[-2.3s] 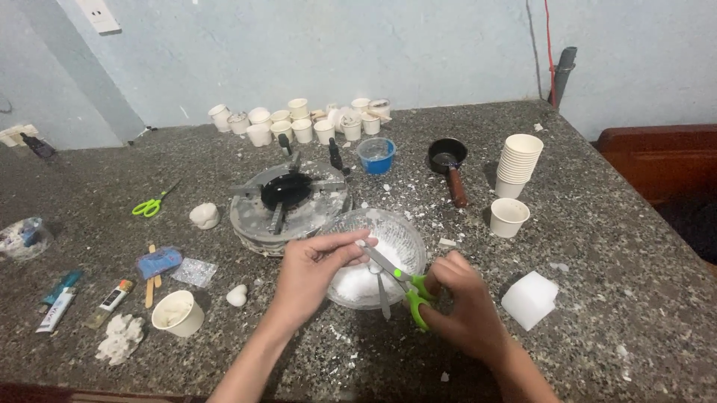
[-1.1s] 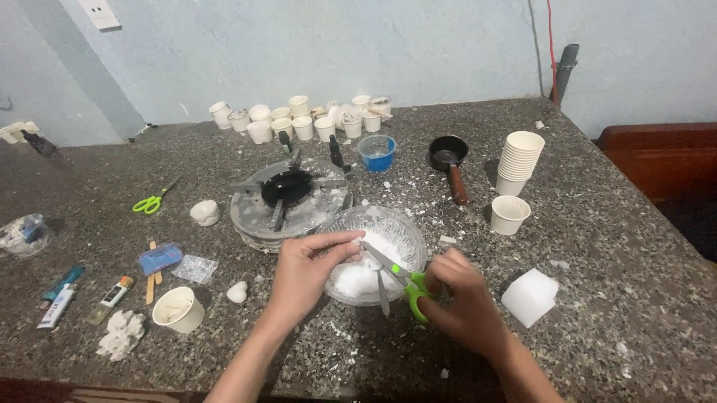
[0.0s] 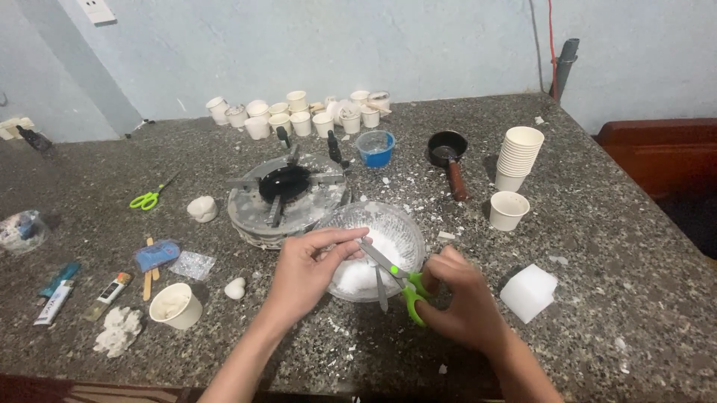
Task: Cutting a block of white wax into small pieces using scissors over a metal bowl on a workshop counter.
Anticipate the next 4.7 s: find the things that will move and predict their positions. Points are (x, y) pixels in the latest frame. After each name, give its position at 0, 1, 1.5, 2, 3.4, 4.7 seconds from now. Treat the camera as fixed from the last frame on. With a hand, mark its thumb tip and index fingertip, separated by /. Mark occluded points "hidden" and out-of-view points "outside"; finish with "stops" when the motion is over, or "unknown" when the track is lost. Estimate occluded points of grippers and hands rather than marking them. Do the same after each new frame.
right hand: (413, 298)/(435, 302) (410, 298)/(436, 301) (409, 295)/(436, 302) (412, 298)/(434, 302) (408, 299)/(434, 299) (402, 308)/(431, 308)

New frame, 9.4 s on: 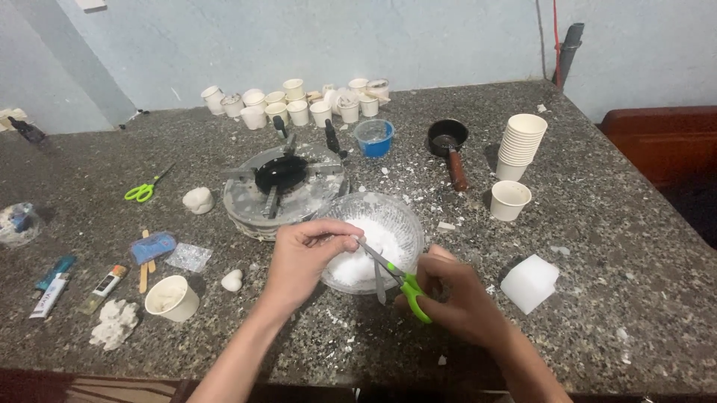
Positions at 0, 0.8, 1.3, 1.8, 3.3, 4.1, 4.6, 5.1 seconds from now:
green-handled scissors: (398, 274) (418, 252) (426, 241) (414, 249) (403, 260) stops
small white wax fragment: hidden hidden (356, 254) (366, 226) stops
left hand: (355, 241)/(359, 231) (343, 238)/(350, 222) (357, 261)/(354, 258) (366, 231)/(370, 224) (363, 226)/(366, 207) (367, 235)/(367, 208) (361, 231)/(365, 208) (359, 228)/(367, 208)
right hand: (400, 298)/(433, 301) (414, 269)/(433, 280) (420, 260)/(437, 269) (413, 272)/(434, 276) (410, 281)/(441, 285) stops

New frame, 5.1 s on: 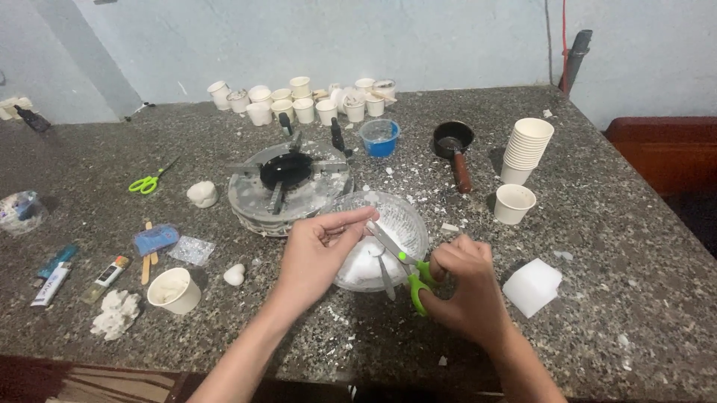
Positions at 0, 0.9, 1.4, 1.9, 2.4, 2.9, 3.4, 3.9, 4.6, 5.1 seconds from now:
green-handled scissors: (409, 263) (406, 265) (407, 263) (414, 269) (396, 259) (427, 239) stops
white wax heart: (234, 274) (234, 274) (234, 274) (234, 274) (234, 274) (234, 274) (234, 274) (234, 274) (234, 274) (287, 235)
left hand: (364, 228)/(373, 209) (364, 231)/(368, 214) (354, 228)/(354, 212) (319, 229)/(317, 205) (300, 267)/(298, 237) (285, 258)/(292, 231) (276, 248)/(282, 219) (277, 242)/(286, 214) (281, 216)/(285, 197) (288, 255)/(293, 246)
right hand: (416, 285)/(442, 291) (417, 287)/(441, 293) (414, 283)/(439, 292) (431, 295)/(437, 292) (403, 280)/(413, 267) (414, 193)/(400, 183) (421, 187)/(435, 210) (397, 138)/(397, 122) (466, 74)/(455, 59) (629, 61)/(591, 39)

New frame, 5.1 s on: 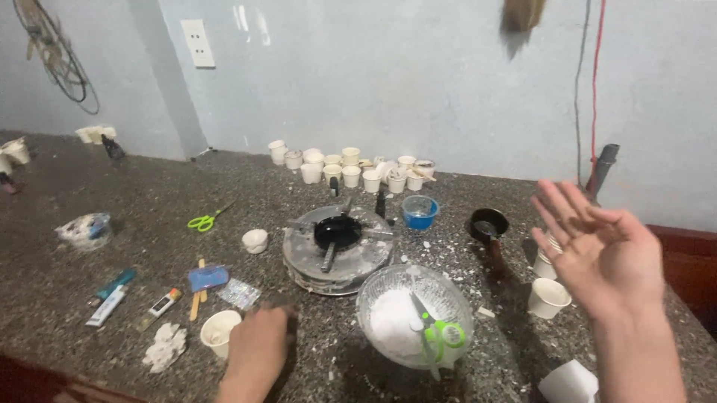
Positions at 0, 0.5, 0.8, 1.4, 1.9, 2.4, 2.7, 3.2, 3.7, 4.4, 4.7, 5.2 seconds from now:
green-handled scissors: (435, 327) (435, 327) (435, 327) (435, 327) (435, 327) (435, 327) (435, 327) (435, 327) (435, 327) (414, 321) (416, 315) (415, 286)
white wax heart: (280, 319) (360, 274) (401, 287) (411, 288) (417, 290) (403, 302) (406, 308) (403, 309) (313, 292) (321, 296) (338, 292) (356, 296)
left hand: (284, 332)/(289, 322) (351, 282)/(362, 265) (390, 289)/(396, 279) (401, 295)/(401, 280) (407, 301)/(404, 274) (394, 297)/(417, 314) (394, 294)/(423, 316) (386, 304)/(402, 311) (313, 300)/(316, 288) (315, 304)/(325, 288) (333, 301)/(338, 279) (354, 311)/(352, 284)
right hand: (592, 209)/(562, 181) (438, 291)/(427, 267) (404, 311)/(400, 272) (412, 308)/(413, 282) (426, 308)/(423, 290) (408, 315)/(402, 291) (406, 317)/(395, 300) (404, 323)/(394, 297) (439, 299)/(424, 295) (400, 330)/(407, 315) (405, 327)/(405, 306) (416, 296)/(411, 284)

